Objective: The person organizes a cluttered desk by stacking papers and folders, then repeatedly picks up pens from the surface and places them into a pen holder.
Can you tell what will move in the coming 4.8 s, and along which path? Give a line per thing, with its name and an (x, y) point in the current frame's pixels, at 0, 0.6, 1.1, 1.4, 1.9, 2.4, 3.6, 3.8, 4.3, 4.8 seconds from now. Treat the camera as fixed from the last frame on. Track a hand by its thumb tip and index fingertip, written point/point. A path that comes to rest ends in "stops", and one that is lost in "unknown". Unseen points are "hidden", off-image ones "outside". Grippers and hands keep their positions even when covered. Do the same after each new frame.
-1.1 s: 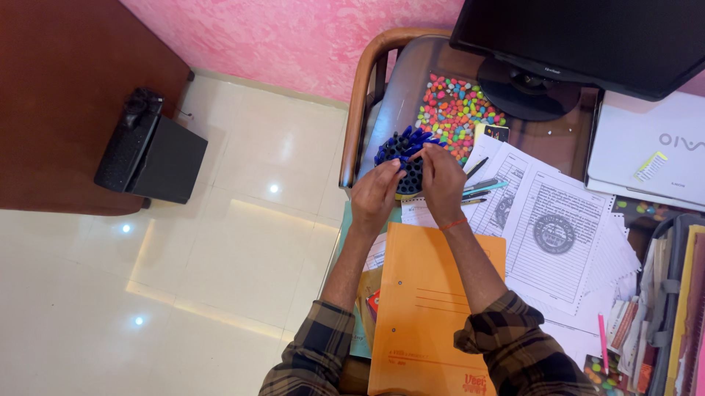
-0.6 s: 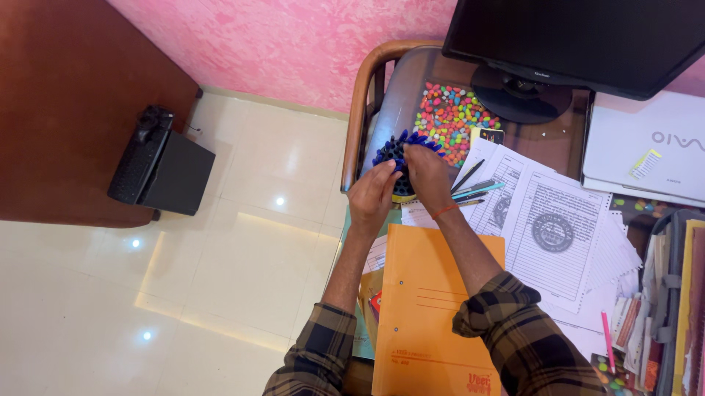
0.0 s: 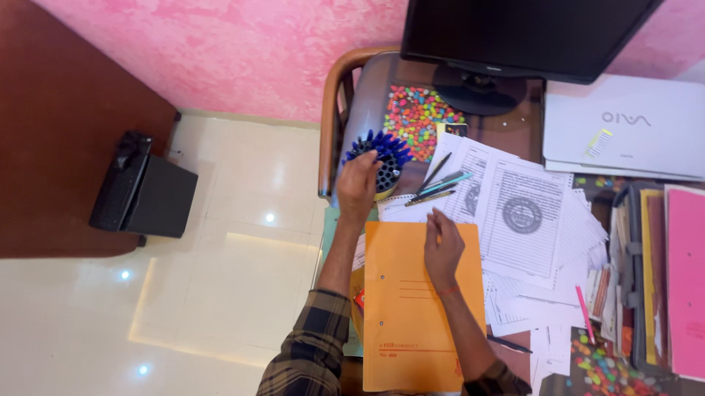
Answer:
black pen: (509, 344) (509, 344) (509, 344) (509, 344) (509, 344) (504, 339) (539, 352) (513, 303) (402, 178) (378, 152)
black and gold pen: (431, 198) (431, 198) (431, 198) (431, 198) (431, 198) (456, 208) (496, 317) (441, 306) (370, 263) (314, 229)
left hand: (378, 162)/(373, 152) (374, 156)/(367, 146) (376, 177)/(370, 158) (421, 197)/(417, 183) (429, 199)/(429, 190) (440, 204)/(438, 199) (463, 265)/(460, 244) (423, 258)/(414, 239) (355, 236)/(340, 220) (354, 222)/(340, 203)
right hand: (431, 221)/(434, 210) (440, 263)/(442, 253) (449, 272)/(450, 262) (481, 289)/(484, 280) (526, 324)/(528, 314) (498, 326)/(498, 318) (521, 322)/(543, 296) (497, 276)/(526, 251) (410, 171)/(431, 151) (398, 153)/(411, 137)

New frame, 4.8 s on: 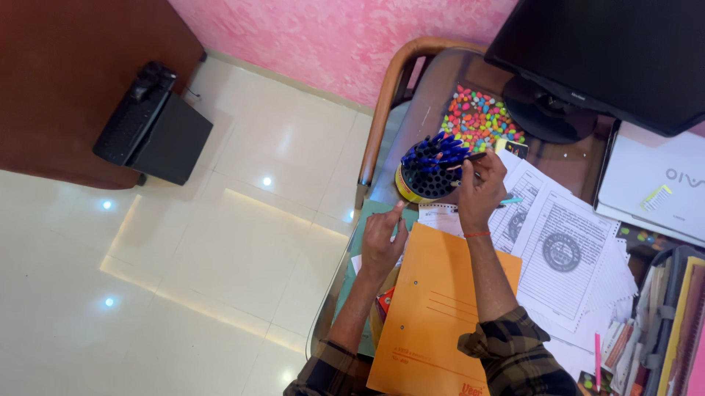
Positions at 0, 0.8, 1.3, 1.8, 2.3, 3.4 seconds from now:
black pen: (463, 160) (460, 165) (474, 248) (488, 274) (488, 178) hidden
black and gold pen: (394, 229) (401, 246) (459, 262) (467, 277) (440, 204) (453, 192)
left hand: (403, 222)/(400, 201) (406, 235)/(405, 213) (463, 220)/(451, 191) (479, 248)/(451, 199) (425, 199)/(426, 177) (435, 195)/(436, 188)
right hand: (466, 162)/(488, 149) (475, 158)/(487, 153) (483, 245)/(499, 246) (478, 255)/(495, 234) (473, 173)/(502, 161) (429, 211)/(456, 182)

